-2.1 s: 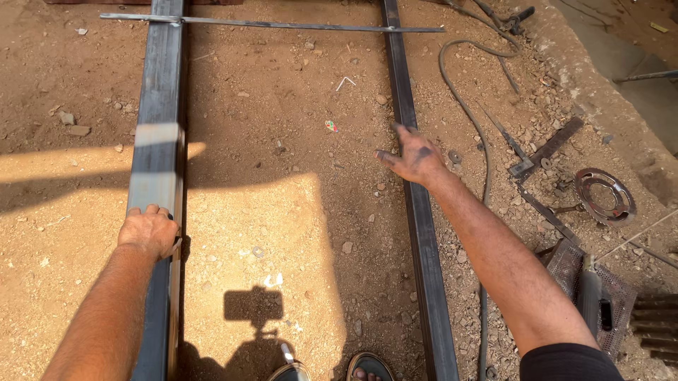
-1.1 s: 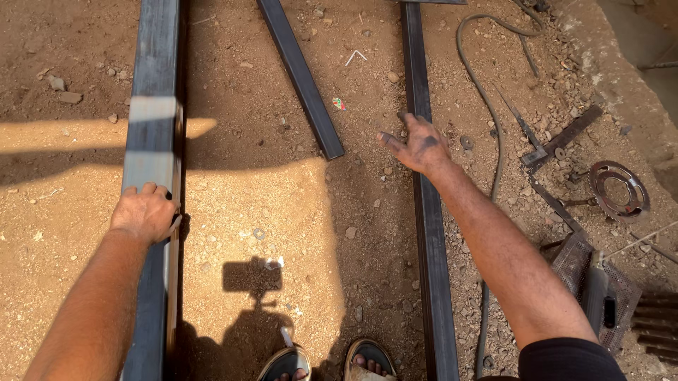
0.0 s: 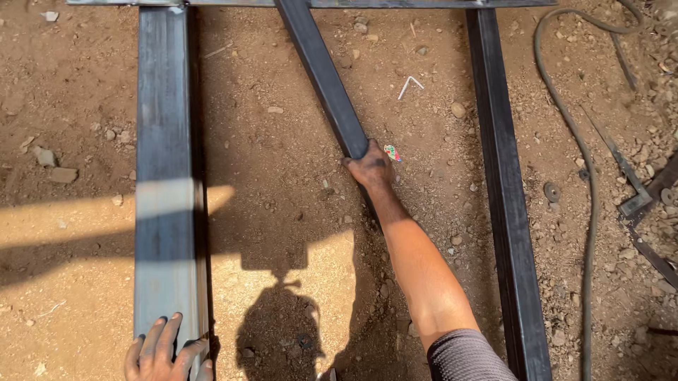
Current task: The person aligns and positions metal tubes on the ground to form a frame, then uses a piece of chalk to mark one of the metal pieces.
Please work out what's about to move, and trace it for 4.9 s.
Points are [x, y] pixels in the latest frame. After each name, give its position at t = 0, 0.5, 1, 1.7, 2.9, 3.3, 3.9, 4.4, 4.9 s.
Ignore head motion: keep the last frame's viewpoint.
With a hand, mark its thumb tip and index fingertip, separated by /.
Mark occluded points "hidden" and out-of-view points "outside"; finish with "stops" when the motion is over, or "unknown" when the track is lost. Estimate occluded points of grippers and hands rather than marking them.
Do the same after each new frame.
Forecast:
short square steel tube: [325, 83] [358, 87] [477, 117] [672, 208] [542, 226] [398, 331] [360, 333] [350, 359] [348, 363]
left hand: [206, 356]/[200, 346] [196, 359]/[187, 336] [204, 377]/[211, 334] outside outside outside outside/[287, 359] [253, 339]/[252, 308] [249, 356]/[253, 319]
right hand: [343, 160]/[362, 144] [355, 167]/[376, 140] [410, 222]/[445, 182] [503, 267]/[538, 223] [508, 252]/[540, 207] [452, 332]/[446, 287] [419, 327]/[413, 288] [420, 325]/[410, 293] [421, 328]/[411, 298]

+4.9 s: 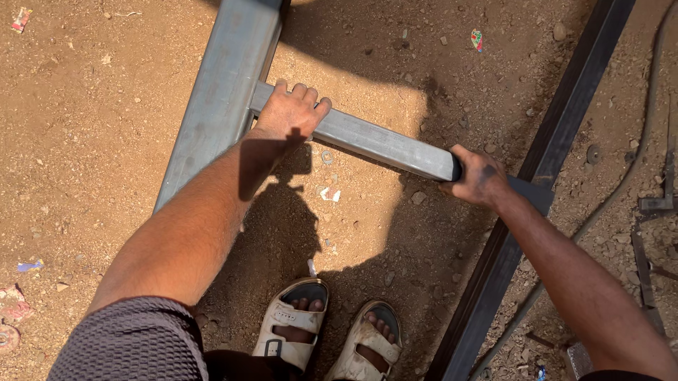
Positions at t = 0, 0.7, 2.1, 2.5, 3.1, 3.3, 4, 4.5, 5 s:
short square steel tube: [400, 151] [366, 151] [372, 140] [373, 142] [359, 138] [366, 144] [357, 142] [389, 152] [381, 138]
left hand: [302, 126]/[320, 99] [287, 139]/[296, 107] [271, 131]/[272, 115] [276, 121]/[273, 110] [282, 134]/[284, 99] [291, 135]/[293, 98] [280, 135]/[281, 99] [284, 146]/[286, 108] [285, 119]/[301, 89]
right hand: [444, 187]/[448, 162] [400, 255]/[402, 222] [479, 176]/[456, 182] [476, 177]/[453, 183] [473, 197]/[478, 201] [524, 216]/[539, 207] [519, 224]/[529, 212] [495, 196]/[530, 184] [468, 205]/[516, 170]

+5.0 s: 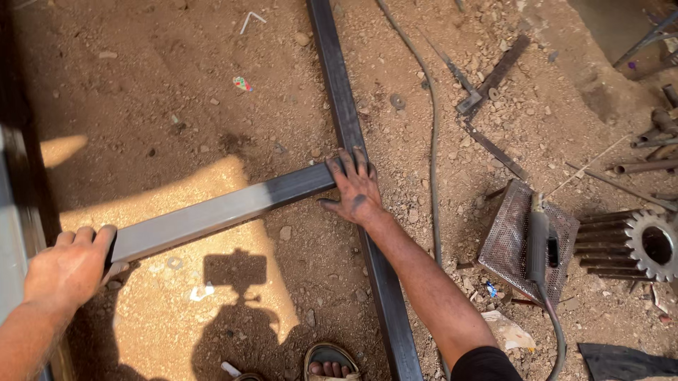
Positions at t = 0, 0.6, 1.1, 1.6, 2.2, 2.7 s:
left hand: [109, 266]/[105, 232] [117, 243]/[112, 217] [120, 246]/[111, 220] [116, 250]/[108, 220] [119, 254]/[105, 220] [123, 266]/[101, 226]

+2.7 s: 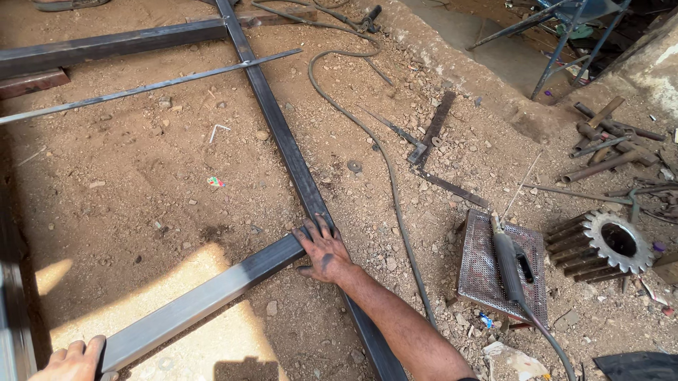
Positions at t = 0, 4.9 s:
short square steel tube: [186, 311] [196, 297]
left hand: [119, 374]/[99, 337] [125, 346]/[113, 314]
right hand: [298, 277]/[296, 228] [313, 272]/[319, 220]

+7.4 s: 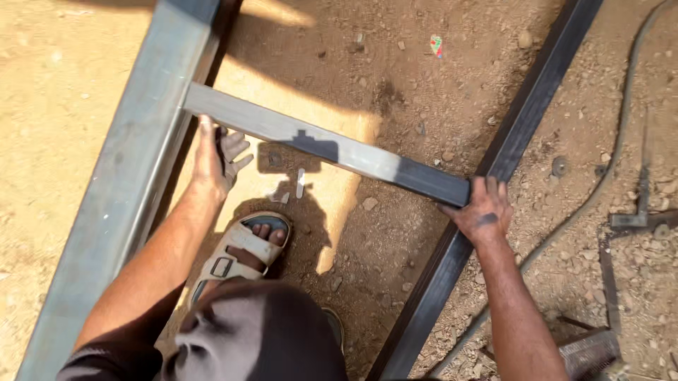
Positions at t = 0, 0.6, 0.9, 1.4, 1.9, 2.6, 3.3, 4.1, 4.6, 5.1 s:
short square steel tube: [328, 146] [304, 167] [314, 145] [310, 144] [313, 147] [329, 159] [335, 155] [328, 157] [331, 126] [334, 147]
left hand: [205, 123]/[229, 132] [181, 112]/[219, 113] [235, 119]/[209, 100] [202, 103]/[221, 99] [207, 111]/[217, 110] [210, 117]/[225, 110] [222, 120]/[228, 114] [221, 123]/[228, 116] [216, 116]/[230, 110] [215, 113]/[251, 118]
right hand: [443, 218]/[477, 194] [423, 243]/[456, 216] [441, 205]/[467, 190] [446, 191]/[456, 166] [439, 195]/[448, 171] [439, 220]/[455, 188] [445, 216]/[466, 196] [442, 214]/[462, 192] [460, 165]/[481, 133] [464, 217]/[487, 189]

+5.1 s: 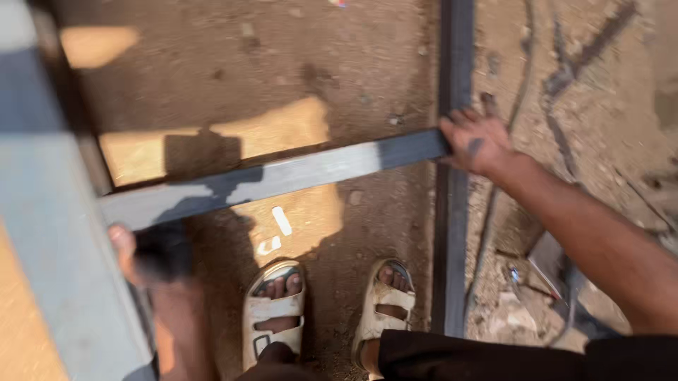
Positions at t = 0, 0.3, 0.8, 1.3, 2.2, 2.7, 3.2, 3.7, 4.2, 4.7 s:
short square steel tube: [284, 176] [309, 155] [303, 159] [305, 160] [315, 199] [315, 176] [310, 173] [309, 171] [307, 170] [301, 172]
left hand: [116, 234]/[162, 201] [144, 210]/[142, 203] [134, 219]/[133, 210] [132, 218]/[131, 208] [194, 168]/[203, 158] [151, 209]/[165, 191] [143, 227]/[144, 221] [137, 235]/[139, 219] [140, 232]/[142, 226] [124, 231]/[137, 214]
right hand: [441, 164]/[448, 126] [450, 153]/[464, 116] [446, 155]/[464, 121] [452, 159]/[475, 129] [446, 198]/[453, 163] [460, 178]/[471, 148] [449, 170]/[465, 141] [452, 165]/[467, 128] [456, 164]/[473, 128] [450, 166]/[467, 129]

